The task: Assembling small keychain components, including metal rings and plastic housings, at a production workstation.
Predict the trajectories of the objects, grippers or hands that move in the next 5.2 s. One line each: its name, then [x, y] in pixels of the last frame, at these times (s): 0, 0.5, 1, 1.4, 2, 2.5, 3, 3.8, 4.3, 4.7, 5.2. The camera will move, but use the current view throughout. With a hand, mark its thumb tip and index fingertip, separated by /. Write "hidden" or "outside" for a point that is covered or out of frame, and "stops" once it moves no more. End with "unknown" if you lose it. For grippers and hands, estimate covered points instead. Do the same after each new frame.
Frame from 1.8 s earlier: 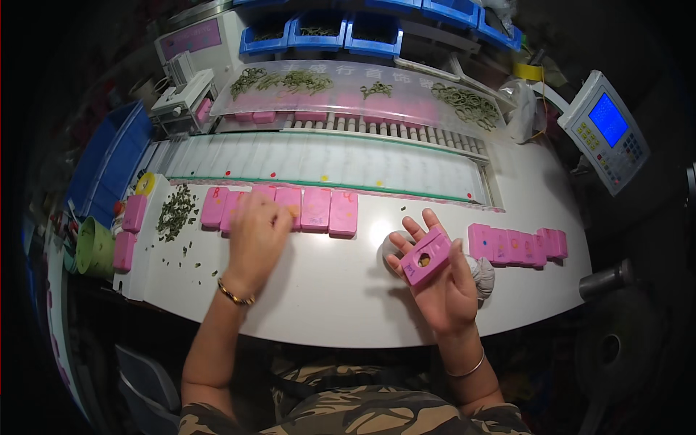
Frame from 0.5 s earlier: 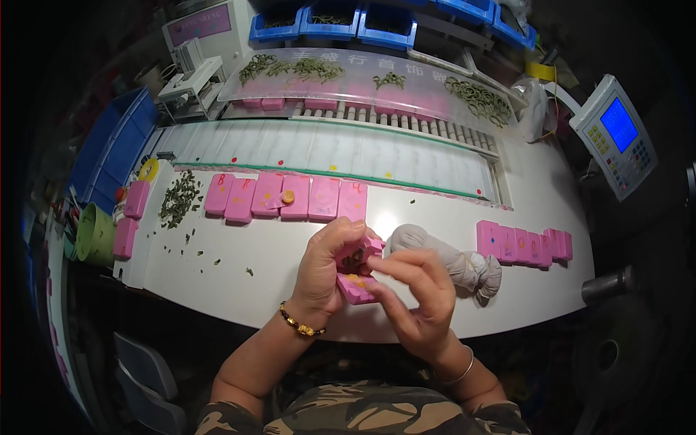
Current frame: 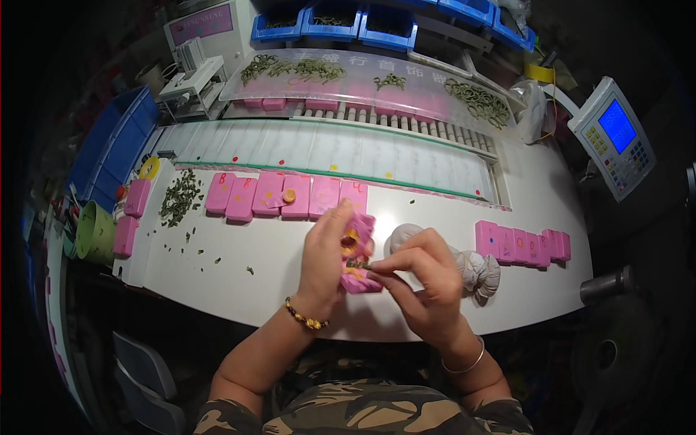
pink rubber mold: [358, 256] [356, 304] [365, 282] [364, 298] [349, 309] [359, 296] [311, 241] [363, 225] [356, 289] [324, 257] [246, 246]
gray cloth powder bag: [452, 265] [452, 265] [452, 265] [452, 265] [452, 265] [452, 265] [452, 265] [442, 253] [420, 272] [424, 272] [457, 269]
green wax ring: [359, 264] [373, 247] [376, 260] [378, 253] [384, 244] [378, 238] [367, 221] hidden hidden hidden hidden
left hand: [346, 205]/[361, 225] [377, 261]/[386, 265] [364, 262]/[375, 252] [375, 269]/[376, 266] [369, 261]/[384, 271] [370, 257]/[367, 259] [352, 229]/[344, 232] [368, 175]/[388, 197] [344, 209]/[378, 212] [307, 201]/[323, 184] [209, 220]/[235, 212]
right hand: [377, 276]/[383, 266] [389, 273]/[399, 272] [384, 272]/[387, 257] [384, 259]/[382, 237] [392, 243]/[385, 230] [399, 242]/[392, 221] [431, 245]/[428, 223] [429, 269]/[408, 236] [416, 277]/[379, 248] [423, 285]/[394, 257] [295, 216]/[285, 181]

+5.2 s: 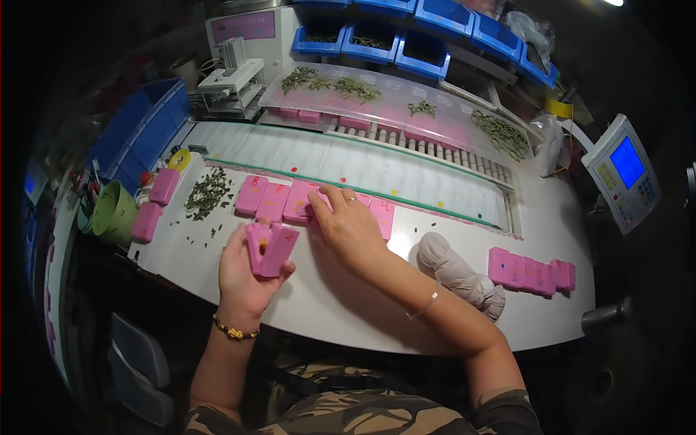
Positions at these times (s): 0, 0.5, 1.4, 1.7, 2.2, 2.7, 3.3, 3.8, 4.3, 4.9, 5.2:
pink rubber mold: [271, 249] [339, 252] [385, 260] [379, 254] [390, 259] [408, 268] [403, 252] [391, 265] [407, 285] [407, 279] [402, 272]
pink and yellow mold insert: [310, 208] [424, 212] [406, 261] [385, 266] [398, 262] hidden hidden hidden hidden hidden hidden
left hand: [237, 220]/[264, 215] [327, 268]/[322, 228] [383, 285]/[374, 237] [375, 278]/[377, 242] [375, 284]/[390, 248] [390, 282]/[391, 244] [386, 269]/[370, 236] [364, 245]/[381, 243] [386, 273]/[391, 266] [378, 274]/[385, 268] [368, 262]/[385, 266]
right hand: [320, 227]/[314, 192] [429, 219]/[431, 217] [417, 266]/[412, 257] [387, 276]/[385, 264] [393, 280]/[396, 268] [413, 251]/[403, 263] [398, 261]/[398, 247] [418, 253]/[415, 240] [407, 273]/[401, 261] [401, 292]/[399, 273] [412, 269]/[399, 253]

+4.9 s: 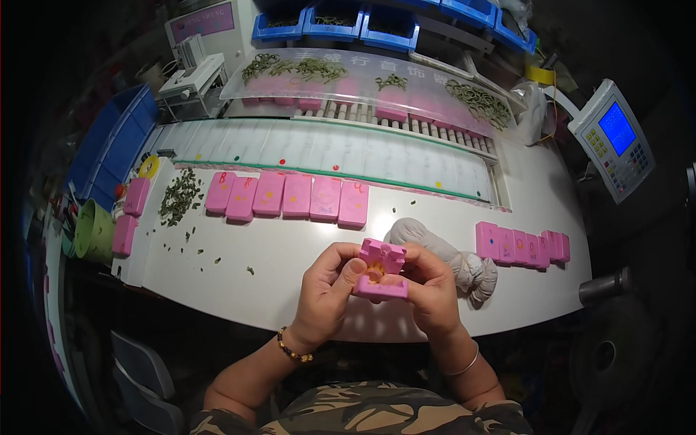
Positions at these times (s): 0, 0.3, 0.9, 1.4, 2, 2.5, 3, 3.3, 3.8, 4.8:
pink rubber mold: [381, 271] [374, 264] [377, 274] [379, 224] [248, 131] [211, 128] stops
pink rubber mold: [353, 203] [353, 203] [353, 203] [353, 203] [353, 204] [368, 211] [406, 252] [394, 270] [430, 236] [390, 249]
pink and blue mold insert: hidden hidden hidden hidden hidden hidden hidden hidden [359, 220] [282, 191]
left hand: [358, 262]/[366, 255] [346, 251]/[366, 252] [368, 271]/[373, 255] [370, 259]/[352, 231] [256, 145]/[244, 135] [354, 209]/[359, 194] [372, 250]/[372, 235] [386, 264]/[401, 281] [346, 232]/[346, 235] [382, 264]/[379, 202]
right hand: [385, 280]/[381, 260] [395, 254]/[379, 238] [394, 269]/[389, 252] [398, 222]/[398, 216] [360, 230]/[362, 182] [375, 242]/[385, 187] [390, 267]/[389, 220] [366, 292]/[384, 231] [462, 217]/[419, 205] [393, 275]/[411, 223]

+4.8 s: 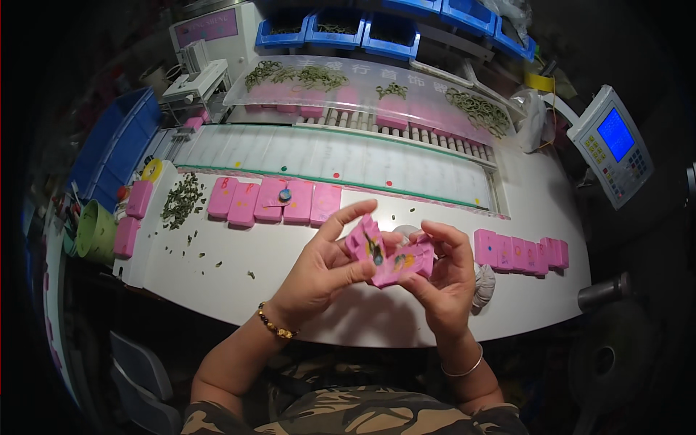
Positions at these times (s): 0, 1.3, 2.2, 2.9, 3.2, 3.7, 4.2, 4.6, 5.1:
pink rubber mold: [386, 257] [361, 312] hidden [352, 319] [349, 310] [358, 301] [362, 294] [370, 267] [392, 85]
green wax ring: [375, 253] [386, 245] [373, 249] [383, 255] [379, 244] [377, 246] [380, 248] [400, 245] [405, 21]
left hand: [379, 271]/[377, 210] [377, 256]/[393, 267] [359, 260]/[359, 252] [370, 269]/[384, 280] [366, 261]/[378, 274] [371, 266]/[365, 268] [368, 265]/[366, 262] [374, 245]/[382, 236] [419, 50]/[411, 59]
right hand: [390, 282]/[408, 230] [395, 275]/[396, 269] [383, 256]/[383, 239] [386, 251]/[384, 245] [385, 248]/[384, 236] [387, 251]/[385, 235] [390, 252]/[392, 240] [403, 256]/[405, 236] [424, 258]/[427, 240]

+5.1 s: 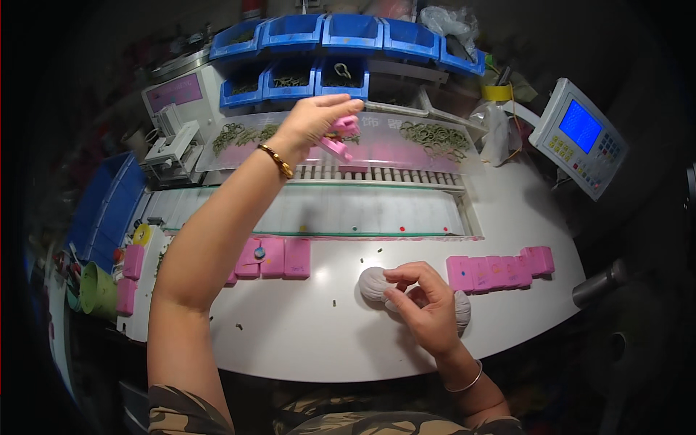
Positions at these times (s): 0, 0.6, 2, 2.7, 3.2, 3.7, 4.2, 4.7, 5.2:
pink rubber mold: [339, 137] [326, 297] [222, 275] [296, 293] [310, 294] [320, 298] [318, 295] [332, 297] [338, 296]
gray cloth powder bag: [408, 296] [404, 290] [386, 307] stops
pink and blue mold insert: [259, 253] [259, 253] hidden [352, 285] [355, 281] [318, 310] [322, 299] hidden hidden
left hand: [358, 99]/[356, 107] [318, 249]/[346, 261] [211, 276]/[212, 256] [303, 319]/[286, 267] [321, 322]/[302, 276] [333, 321]/[315, 275] [324, 315]/[315, 288] [329, 312]/[320, 288] [335, 303]/[328, 282]
right hand: [389, 293]/[388, 277] [402, 303]/[372, 280] [272, 275]/[256, 240] [364, 279]/[363, 276] [363, 277]/[367, 274] [335, 310]/[328, 298] [339, 294]/[336, 269] [333, 308]/[345, 301] [344, 300]/[340, 290]

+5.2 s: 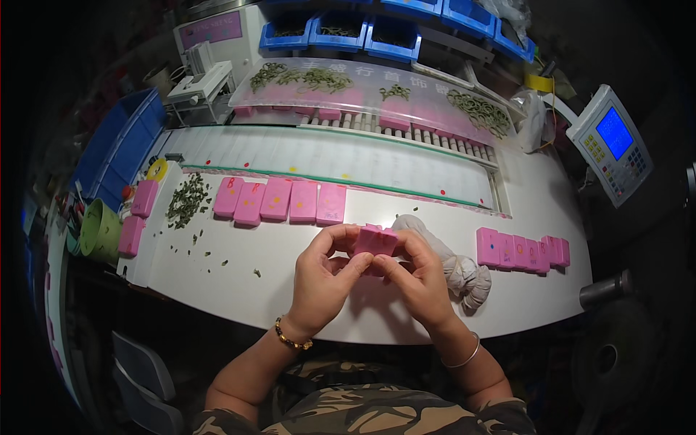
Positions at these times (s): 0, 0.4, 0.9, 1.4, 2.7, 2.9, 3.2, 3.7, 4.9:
pink rubber mold: [374, 250] [386, 249] [379, 267] [397, 270] [391, 257] [395, 259] [354, 196] [298, 139] [251, 137]
pink rubber mold: [331, 203] [331, 203] [331, 203] [331, 203] [331, 203] [331, 203] [338, 205] [348, 208] [417, 244]
pink and blue mold insert: hidden hidden [376, 256] [390, 271] hidden hidden hidden hidden hidden
left hand: [370, 258]/[364, 234] [388, 273]/[376, 240] [353, 234]/[391, 246] [376, 265]/[385, 255] [371, 252]/[378, 243] [373, 266]/[375, 246] [347, 227]/[343, 195] [316, 144]/[297, 134] [397, 267]/[401, 283]
right hand: [380, 255]/[377, 244] [388, 247]/[387, 236] [389, 257]/[386, 243] [402, 269]/[400, 254] [393, 261]/[393, 244] [401, 263]/[396, 244] [365, 222]/[375, 186] [347, 232]/[354, 178] [421, 241]/[396, 221]

